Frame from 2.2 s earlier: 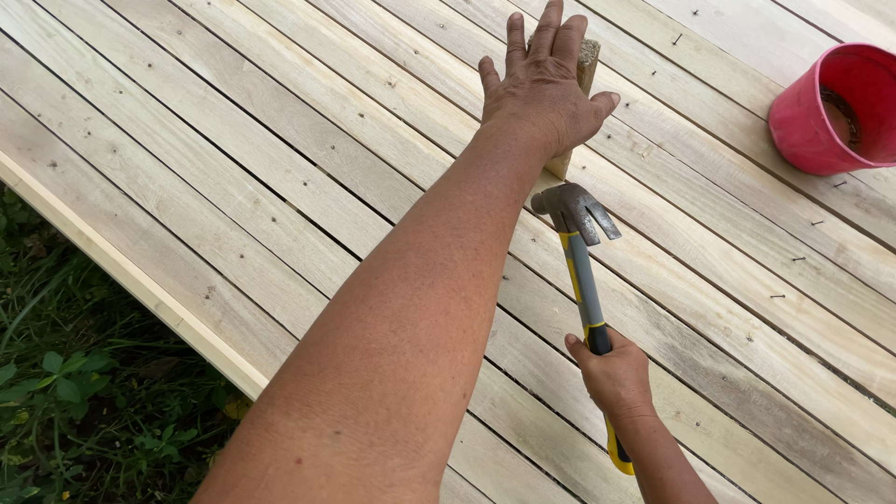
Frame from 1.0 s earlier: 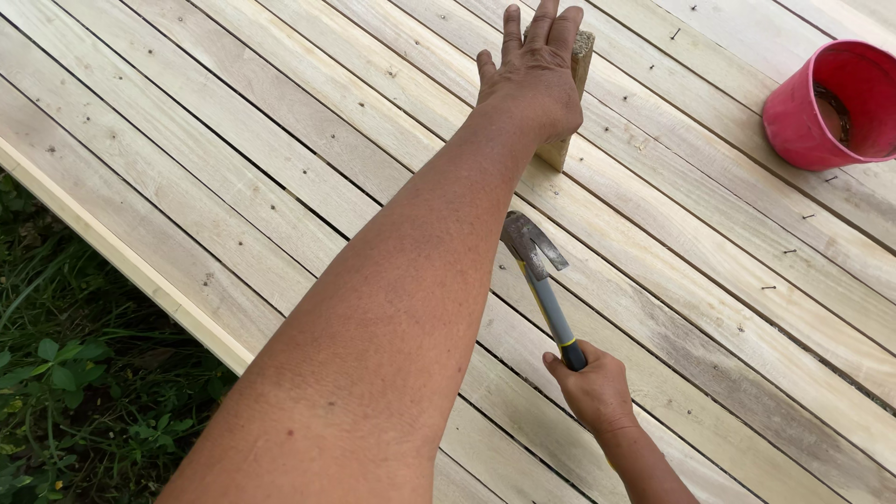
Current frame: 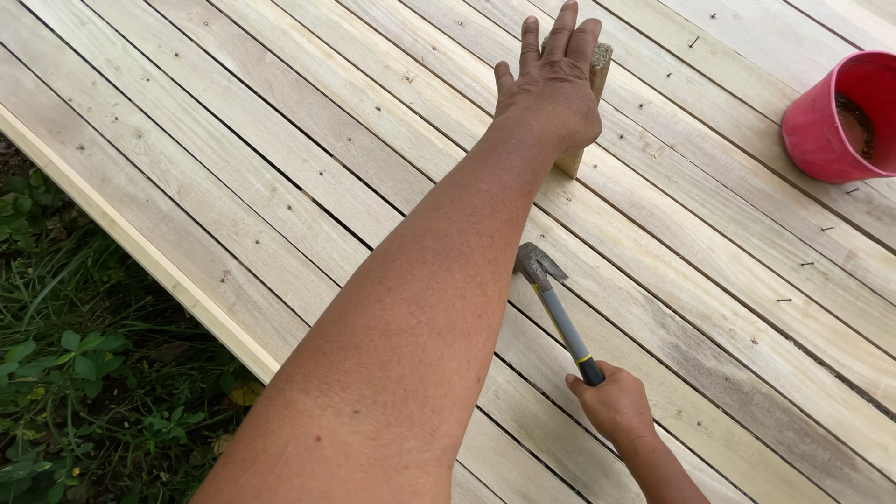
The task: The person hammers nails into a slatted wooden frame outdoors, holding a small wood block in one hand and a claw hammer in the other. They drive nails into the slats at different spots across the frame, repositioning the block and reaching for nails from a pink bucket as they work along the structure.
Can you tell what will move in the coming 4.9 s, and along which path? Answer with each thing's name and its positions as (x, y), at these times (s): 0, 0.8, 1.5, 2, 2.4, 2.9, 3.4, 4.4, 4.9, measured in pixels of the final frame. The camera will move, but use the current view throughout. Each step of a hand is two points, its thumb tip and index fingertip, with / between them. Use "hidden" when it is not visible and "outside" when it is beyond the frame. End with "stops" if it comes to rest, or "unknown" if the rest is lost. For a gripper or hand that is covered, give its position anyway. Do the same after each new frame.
claw hammer with yellow and grey handle: (574, 343) (585, 331) (569, 377) (564, 373) (561, 366) (554, 387) (533, 417) (544, 419) (541, 385)
small wood block: (584, 112) (584, 113) (586, 113) (584, 114) (585, 117) (582, 117) (580, 116) (589, 103) (574, 96)
left hand: (562, 118)/(594, 16) (572, 110)/(591, 12) (590, 109)/(594, 20) (563, 114)/(595, 10) (558, 120)/(597, 18) (553, 125)/(589, 22) (547, 124)/(583, 18) (554, 122)/(591, 12) (415, 287)/(423, 223)
right hand: (568, 379)/(580, 385) (568, 363)/(580, 378) (559, 398)/(573, 413) (553, 398)/(566, 415) (559, 402)/(573, 410) (557, 416)/(565, 428) (547, 446)/(552, 449) (555, 451)/(565, 456) (541, 427)/(565, 443)

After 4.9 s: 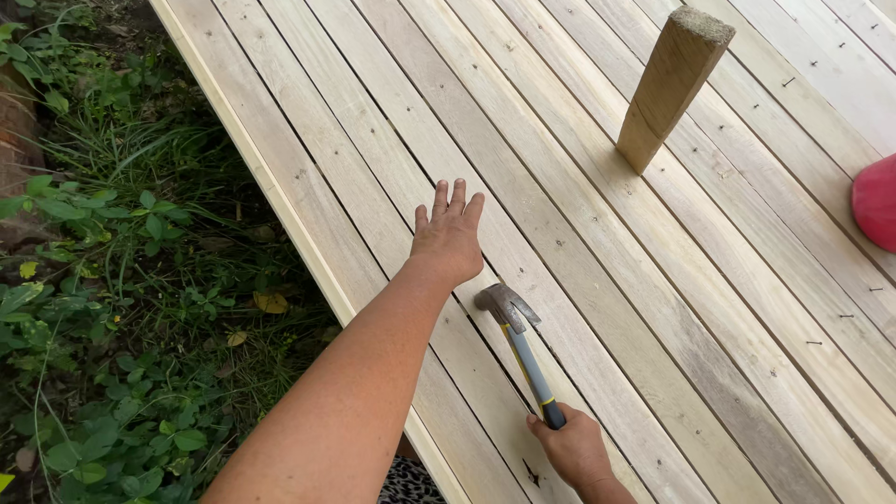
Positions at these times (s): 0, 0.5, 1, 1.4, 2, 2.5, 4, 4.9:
claw hammer with yellow and grey handle: (539, 382) (546, 350) (523, 348) (551, 345) (541, 341) (543, 346) (571, 318) (628, 321)
left hand: (451, 248)/(475, 193) (425, 277)/(412, 219) (405, 294)/(386, 229) (398, 292)/(377, 230) (404, 293)/(384, 228) (403, 293)/(382, 230) (448, 259)/(415, 219) (553, 243)/(540, 194)
right hand: (528, 421)/(547, 443) (531, 383)/(554, 401) (527, 389)/(552, 397) (549, 385)/(568, 396) (546, 380)/(563, 387) (548, 387)/(560, 389) (556, 356)/(575, 369) (593, 344)/(603, 364)

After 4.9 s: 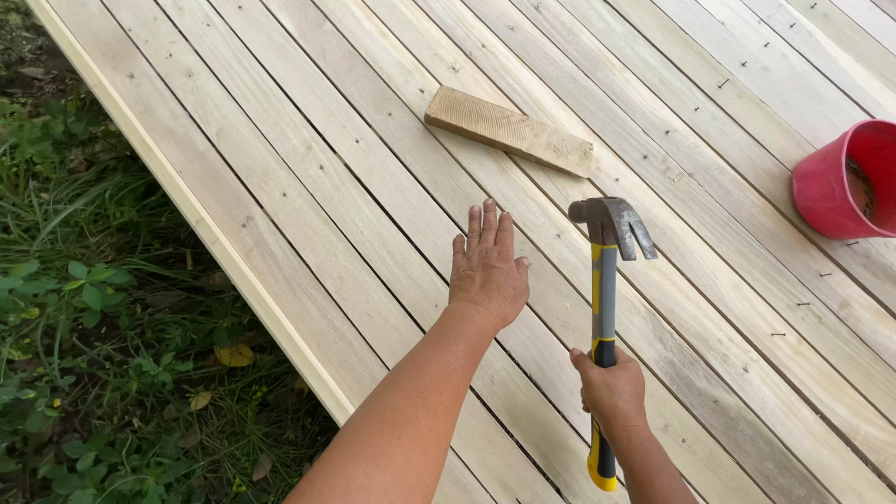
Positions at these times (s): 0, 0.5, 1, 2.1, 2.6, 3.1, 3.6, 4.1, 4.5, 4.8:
claw hammer with yellow and grey handle: (603, 325) (596, 376) (629, 411) (606, 312) (607, 295) (577, 326) (590, 308) (598, 304) (630, 290) (629, 280)
left hand: (522, 257)/(504, 209) (592, 261)/(589, 209) (625, 300)/(627, 251) (545, 212)/(570, 151) (538, 212)/(562, 153) (539, 203)/(570, 145) (546, 203)/(574, 148) (534, 193)/(566, 141) (524, 203)/(553, 151) (522, 196)/(551, 147)
right hand: (573, 352)/(585, 371) (564, 396)/(576, 421) (591, 418)/(600, 443) (563, 309)/(560, 334) (566, 301)/(562, 327) (542, 344)/(540, 368) (554, 317)/(555, 341) (566, 308)/(566, 328) (585, 291)/(584, 315) (592, 288)/(596, 311)

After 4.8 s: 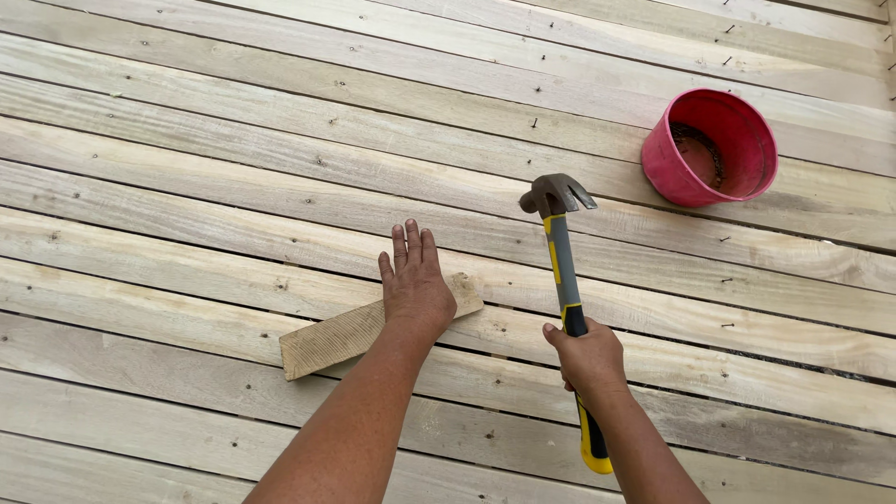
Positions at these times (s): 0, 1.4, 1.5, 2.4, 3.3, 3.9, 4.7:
claw hammer with yellow and grey handle: (570, 301) (621, 391) (630, 396) (672, 401) (680, 402) (683, 399) (758, 357)
small wood block: (375, 326) (600, 368) (634, 365) (750, 363) (853, 283) (823, 278) (798, 278)
left hand: (429, 291)/(422, 227) (585, 294)/(571, 318) (602, 306)/(587, 314) (634, 332)/(603, 316) (699, 245)/(676, 203) (691, 251)/(678, 208) (682, 256)/(668, 217)
right hand: (546, 329)/(563, 348) (587, 411)/(599, 431) (597, 416)/(607, 437) (638, 425)/(652, 444) (650, 430)/(663, 447) (653, 425)/(665, 443) (714, 388)/(730, 416)

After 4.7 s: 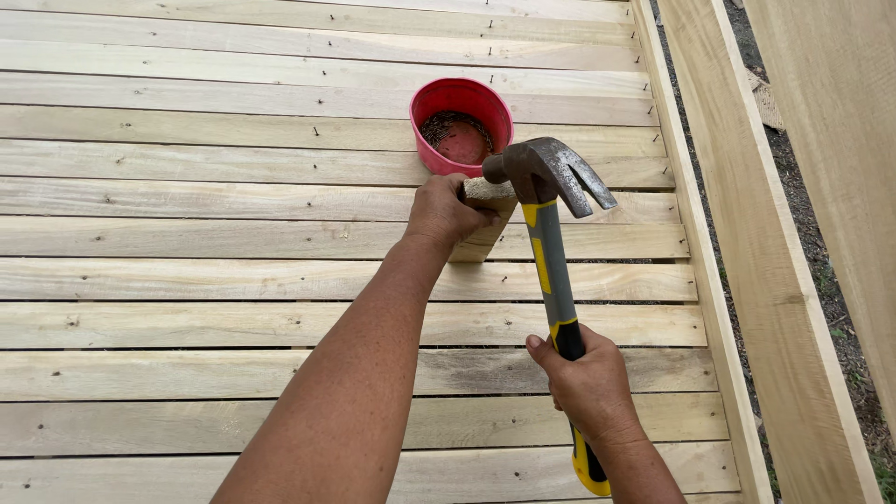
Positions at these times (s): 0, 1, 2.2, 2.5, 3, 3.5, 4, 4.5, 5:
claw hammer with yellow and grey handle: (560, 302) (551, 324) (569, 323) (562, 323) (564, 330) (564, 361) (548, 378) stops
right hand: (528, 339)/(546, 361) (521, 355)/(542, 375) (535, 356)/(554, 382) (532, 356)/(552, 378) (526, 356)/(542, 378) (538, 384)/(551, 406) (526, 405)/(535, 422) (529, 406)/(534, 420) (523, 411)/(536, 418)

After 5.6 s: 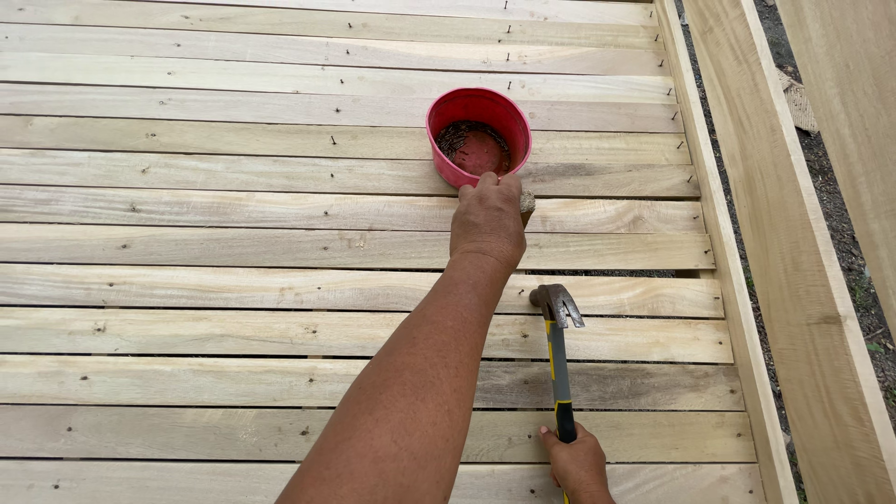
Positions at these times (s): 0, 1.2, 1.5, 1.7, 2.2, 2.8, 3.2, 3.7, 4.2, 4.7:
claw hammer with yellow and grey handle: (561, 389) (614, 328) (583, 338) (585, 353) (571, 358) (575, 360) (560, 374) stops
left hand: (508, 225)/(509, 192) (500, 220)/(483, 175) (500, 222)/(493, 187) (513, 226)/(506, 201) (505, 231)/(503, 199) (501, 230)/(501, 203) stops
right hand: (541, 430)/(550, 443) (557, 342)/(571, 369) (548, 358)/(562, 386) (554, 372)/(568, 396) (546, 379)/(557, 401) (549, 383)/(560, 404) (537, 397)/(547, 416) (539, 402)/(551, 420) (542, 382)/(556, 399) (541, 397)/(553, 407)

